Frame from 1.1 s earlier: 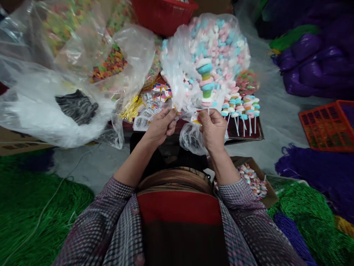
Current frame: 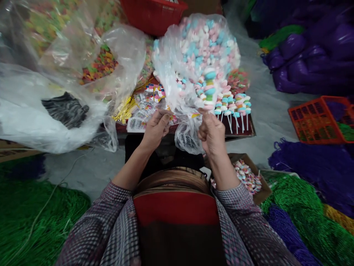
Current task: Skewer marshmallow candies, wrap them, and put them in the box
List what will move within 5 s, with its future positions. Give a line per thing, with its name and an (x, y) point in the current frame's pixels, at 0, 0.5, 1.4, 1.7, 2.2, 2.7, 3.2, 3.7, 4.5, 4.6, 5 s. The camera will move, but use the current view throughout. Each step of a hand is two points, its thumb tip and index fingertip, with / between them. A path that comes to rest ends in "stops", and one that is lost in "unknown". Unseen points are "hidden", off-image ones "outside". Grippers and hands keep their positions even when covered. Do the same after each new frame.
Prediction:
pastel marshmallow skewer: (210, 90) (203, 89) (202, 91) (201, 92) (174, 117) (207, 115) (210, 124) (208, 129) (197, 127) (195, 124) (184, 124)
clear printed candy wrapper: (181, 116) (183, 119) (182, 118) (181, 116) (173, 125) (169, 117) (171, 119) (177, 124) (172, 116) (169, 109) (171, 111)
left hand: (171, 113)/(171, 116) (178, 120)/(173, 129) (173, 119)/(168, 129) (173, 118)/(167, 128) (174, 119)/(169, 128) (166, 114)/(162, 128) (169, 115)/(163, 126) (174, 120)/(166, 129) (158, 90)/(177, 101) (150, 89)/(177, 96) (174, 88)/(179, 99)
right hand: (205, 111)/(199, 112) (191, 113)/(193, 114) (198, 115)/(199, 113) (195, 117)/(195, 117) (183, 130)/(183, 118) (223, 133)/(217, 133) (230, 136)/(224, 136) (229, 138)/(226, 137) (214, 139)/(211, 143) (210, 137)/(206, 141) (197, 140)/(193, 139)

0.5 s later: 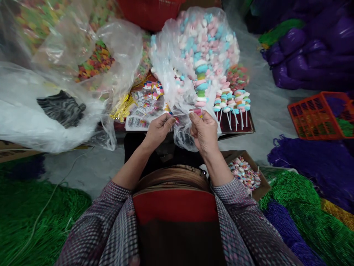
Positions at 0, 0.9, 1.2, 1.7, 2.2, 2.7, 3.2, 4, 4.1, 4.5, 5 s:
pastel marshmallow skewer: (201, 86) (200, 88) (199, 89) (172, 115) (206, 112) (209, 121) (207, 126) (195, 125) (194, 121) (182, 121) (171, 113)
clear printed candy wrapper: (181, 116) (180, 115) (180, 114) (172, 123) (167, 115) (170, 116) (175, 121) (170, 114) (167, 106) (169, 108) (162, 100)
left hand: (176, 117)/(172, 126) (171, 116)/(166, 127) (171, 115)/(166, 126) (172, 116)/(168, 126) (165, 111)/(160, 126) (167, 112)/(161, 124) (172, 117)/(165, 127) (156, 86)/(175, 98) (146, 85)/(175, 93) (172, 84)/(177, 96) (179, 92)/(175, 108)
right hand: (189, 110)/(191, 111) (197, 112)/(197, 110) (193, 114)/(194, 115) (181, 127)/(181, 116) (222, 130)/(216, 130) (229, 133)/(223, 133) (228, 135)/(225, 134) (213, 136)/(210, 140) (209, 135)/(205, 139) (196, 138)/(192, 136) (187, 136)/(184, 138)

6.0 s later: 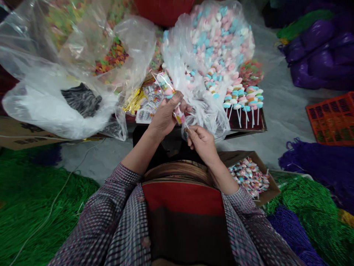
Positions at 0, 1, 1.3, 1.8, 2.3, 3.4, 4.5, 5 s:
pastel marshmallow skewer: (174, 105) (178, 97) (177, 94) (177, 93) (171, 112) (174, 117) (168, 114) (181, 97)
clear printed candy wrapper: (170, 98) (176, 94) (175, 90) (175, 90) (168, 109) (173, 114) (167, 113) (179, 94)
left hand: (182, 88)/(186, 97) (191, 116)/(183, 125) (176, 91)/(181, 95) (195, 107)/(194, 96) (157, 77)/(162, 84) (172, 94)/(176, 89) (162, 87)/(164, 92) (188, 111)/(187, 114)
right hand: (185, 128)/(184, 131) (190, 121)/(187, 128) (189, 122)/(186, 127) (185, 122)/(184, 126) (184, 128)/(180, 133) (179, 130)/(177, 121) (185, 130)/(183, 127) (186, 126)/(181, 130)

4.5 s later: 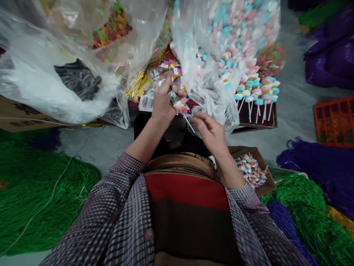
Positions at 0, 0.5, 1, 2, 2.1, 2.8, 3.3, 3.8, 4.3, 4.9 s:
pastel marshmallow skewer: (175, 101) (192, 81) (190, 83) (192, 79) (192, 79) (187, 82) (185, 83) (204, 96) (198, 105) (122, 73)
clear printed candy wrapper: (174, 99) (191, 78) (189, 81) (192, 77) (191, 78) (186, 80) (185, 78) (205, 92) (199, 103) (121, 70)
left hand: (171, 68)/(173, 74) (200, 98)/(197, 102) (189, 96)/(190, 104) (202, 108)/(194, 106) (200, 106)/(192, 110) (201, 91)/(201, 92) (196, 105)/(192, 106) (202, 114)/(192, 123) (195, 118)/(188, 131) (133, 89)/(135, 97)
right hand: (194, 120)/(190, 117) (196, 115)/(189, 119) (199, 114)/(192, 118) (197, 114)/(190, 120) (197, 113)/(190, 119) (195, 115)/(189, 122) (204, 105)/(199, 111) (193, 96)/(188, 89) (193, 104)/(190, 92) (155, 77)/(155, 80)

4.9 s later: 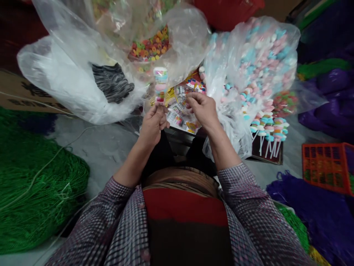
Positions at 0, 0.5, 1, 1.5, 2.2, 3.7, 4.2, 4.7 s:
pastel marshmallow skewer: (160, 87) (155, 89) (156, 91) (163, 89) (165, 91) hidden (191, 92) (200, 96)
clear printed candy wrapper: (160, 85) (154, 86) (156, 88) (163, 87) (165, 88) hidden (192, 90) (200, 94)
gold twist tie: hidden hidden (183, 95) (185, 94) (186, 89) (182, 108) (186, 109) (192, 110)
right hand: (186, 96)/(184, 98) (178, 99)/(176, 99) (185, 92)/(186, 96) (185, 92)/(188, 98) (189, 91)/(193, 93) (186, 109)/(184, 113) (192, 113)/(187, 114) (196, 111)/(193, 115)

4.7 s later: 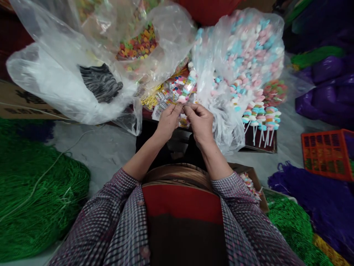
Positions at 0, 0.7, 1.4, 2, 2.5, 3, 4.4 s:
pastel marshmallow skewer: (187, 90) (205, 103) (192, 97) (199, 102) (211, 98) (200, 105) (254, 159)
clear printed candy wrapper: (188, 88) (207, 100) (192, 94) (199, 98) (211, 94) (200, 102) (253, 157)
gold twist tie: (181, 104) (194, 116) (190, 108) hidden hidden hidden hidden
left hand: (183, 99)/(180, 111) (191, 113)/(187, 128) (188, 106)/(183, 118) (195, 113)/(195, 122) (184, 97)/(190, 122) (186, 100)/(187, 117) unknown
right hand: (185, 105)/(183, 109) (192, 119)/(189, 118) (189, 110)/(187, 116) (207, 97)/(200, 102) (215, 95)/(206, 103) (206, 98)/(197, 102) (266, 167)/(256, 166)

